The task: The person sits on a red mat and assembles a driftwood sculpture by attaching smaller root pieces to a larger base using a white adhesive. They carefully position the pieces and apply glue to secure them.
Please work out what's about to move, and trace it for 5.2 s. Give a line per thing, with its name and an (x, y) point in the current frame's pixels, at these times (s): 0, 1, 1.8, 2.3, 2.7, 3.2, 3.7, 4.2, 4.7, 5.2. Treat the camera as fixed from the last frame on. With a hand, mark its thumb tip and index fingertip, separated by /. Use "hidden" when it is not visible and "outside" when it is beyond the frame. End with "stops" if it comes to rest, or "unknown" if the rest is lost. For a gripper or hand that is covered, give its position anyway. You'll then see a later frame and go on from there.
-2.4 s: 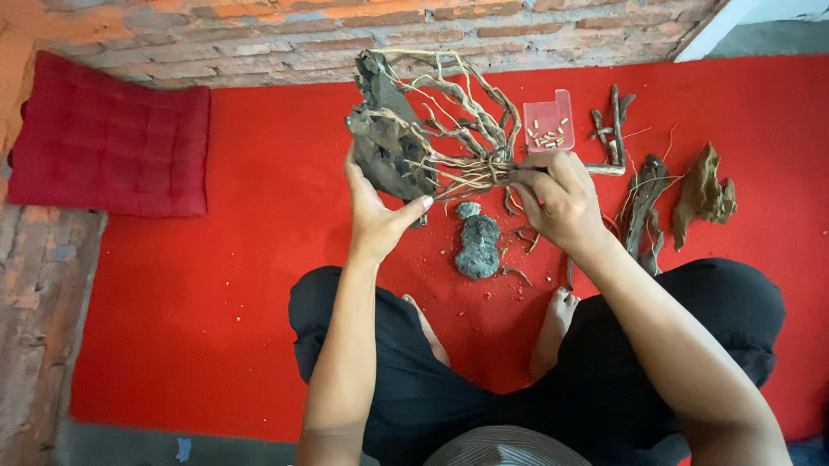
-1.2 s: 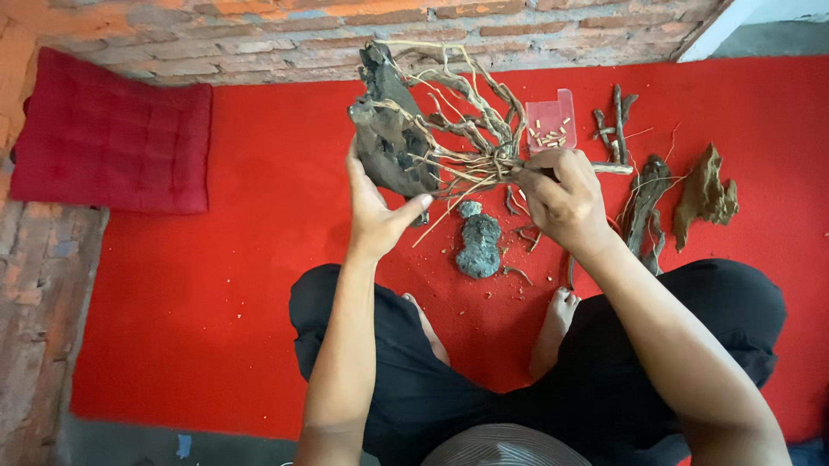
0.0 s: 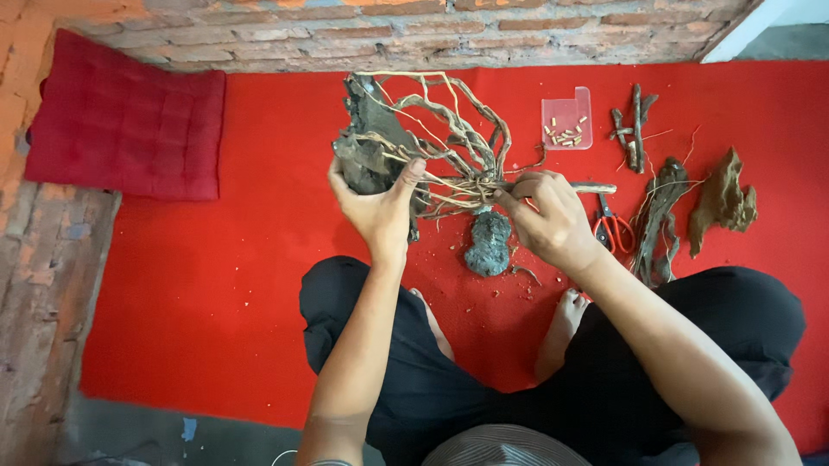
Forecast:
left hand: (428, 154)/(353, 141) (423, 149)/(356, 145) (429, 153)/(355, 144) (441, 161)/(355, 144) (432, 163)/(355, 144) (424, 160)/(356, 142) (445, 163)/(358, 141) (442, 165)/(355, 142) (445, 164)/(355, 137) (432, 153)/(356, 128)

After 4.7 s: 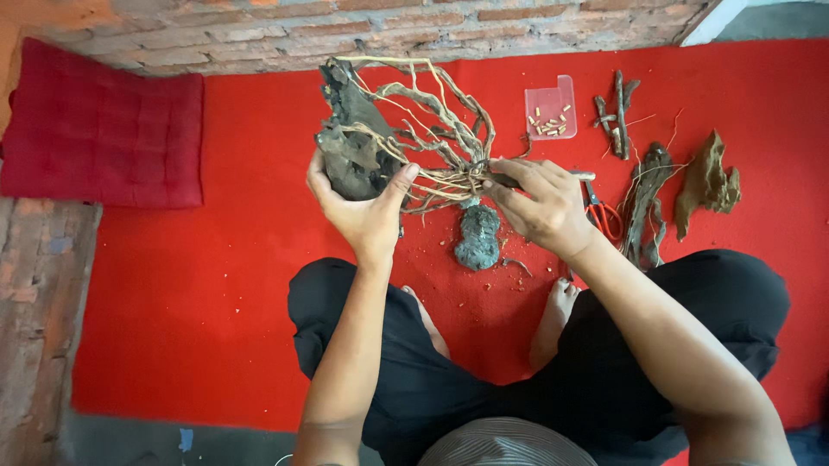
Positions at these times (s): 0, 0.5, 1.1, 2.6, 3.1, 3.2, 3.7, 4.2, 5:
driftwood sculpture with thin roots: (400, 138) (405, 133) (430, 136) (436, 187) (444, 175) stops
left hand: (426, 161)/(332, 137) (412, 151)/(333, 128) (419, 159)/(367, 140) (425, 185)/(399, 185) (458, 196)/(453, 188) (458, 199)/(452, 193) (457, 198)/(453, 201) (461, 201)/(460, 195) (474, 210)/(474, 199)
right hand: (490, 186)/(492, 192) (496, 184)/(493, 187) (523, 175)/(516, 179) (479, 201)/(483, 207) (484, 199)/(484, 203) (482, 203)/(483, 205) (482, 204)/(485, 206) (487, 207)/(485, 205) (487, 205)/(486, 197)

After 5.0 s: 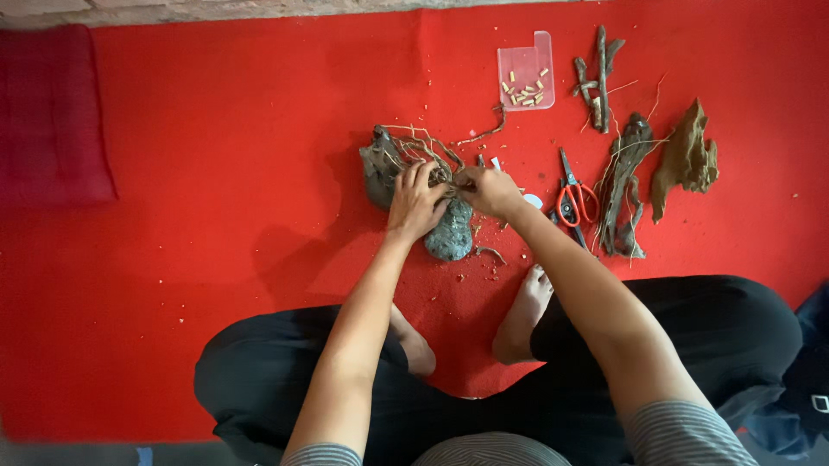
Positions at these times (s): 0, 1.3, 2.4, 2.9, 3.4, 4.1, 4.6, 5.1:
left hand: (445, 202)/(445, 191) (446, 201)/(446, 190) (436, 198)/(437, 181) (414, 181)/(419, 179) (414, 174)/(412, 175) (422, 178)/(416, 181) stops

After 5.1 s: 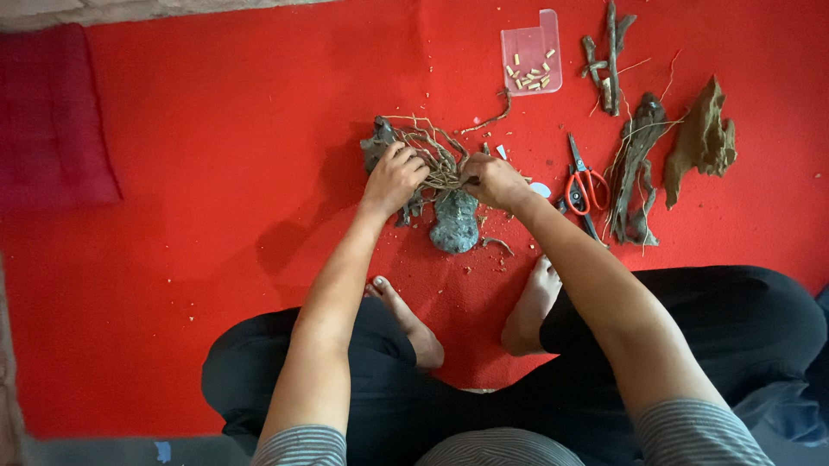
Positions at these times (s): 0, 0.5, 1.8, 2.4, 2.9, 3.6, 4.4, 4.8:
small white glue bottle: (539, 190) (539, 190) (539, 190) (539, 190) (539, 190) (539, 190) (538, 187) (555, 157)
left hand: (423, 172)/(422, 172) (446, 198)/(449, 179) (451, 196)/(454, 184) (452, 194)/(455, 181) stops
right hand: (464, 190)/(462, 182) (464, 189)/(461, 182) (463, 190)/(464, 180) (465, 191)/(466, 176) (466, 188)/(464, 181) (466, 188)/(465, 179) (524, 200)/(535, 176) (541, 162)/(553, 157)

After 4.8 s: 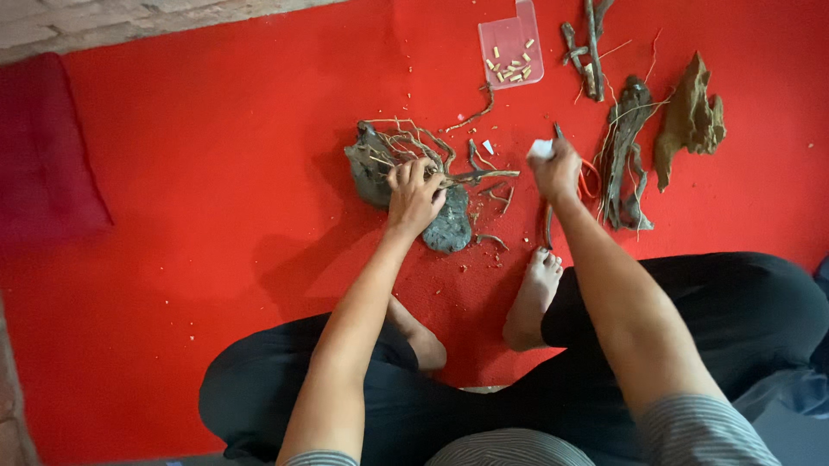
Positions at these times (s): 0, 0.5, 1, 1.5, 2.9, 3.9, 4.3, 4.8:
small white glue bottle: (541, 150) (480, 160) (473, 187) (467, 189) (467, 186) (495, 162) (499, 151) (533, 132)
right hand: (529, 156)/(540, 150) (493, 182)/(492, 157) (485, 198)/(483, 182) (477, 201)/(484, 191) (476, 199)/(481, 187) (490, 172)/(502, 161) (496, 158)/(503, 152) (525, 129)/(539, 127)

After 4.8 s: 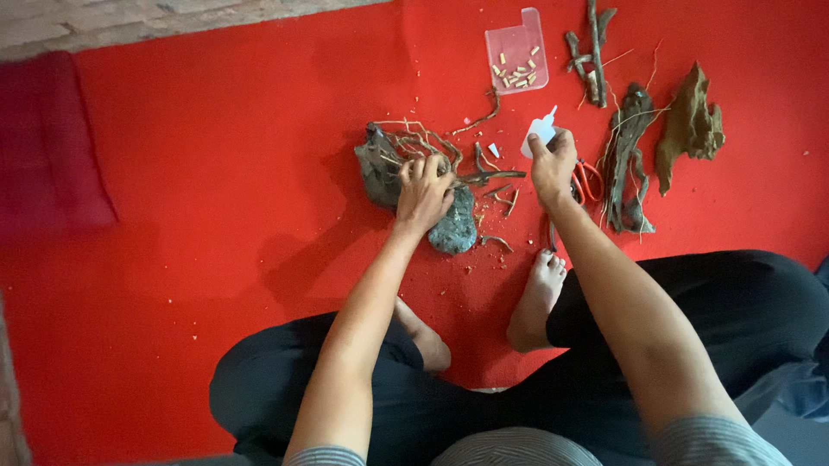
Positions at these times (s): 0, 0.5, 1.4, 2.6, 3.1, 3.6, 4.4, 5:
driftwood sculpture with thin roots: (407, 160) (406, 158) (407, 158) (405, 160) (408, 164) (405, 160) (389, 141) (377, 163)
small white glue bottle: (540, 135) (524, 153) stops
left hand: (450, 194)/(449, 183) (449, 192)/(449, 180) (450, 192)/(450, 180) (448, 195)/(449, 181) (357, 164)/(341, 180) (375, 168)/(368, 172) (332, 220)/(299, 176) (404, 294)/(287, 205)
right hand: (532, 132)/(545, 130) (515, 160)/(526, 147) (517, 167)/(526, 149) (465, 184)/(472, 180) (464, 184)/(467, 182) (468, 178)/(467, 179) (535, 194)/(535, 168) (539, 199)/(543, 170)

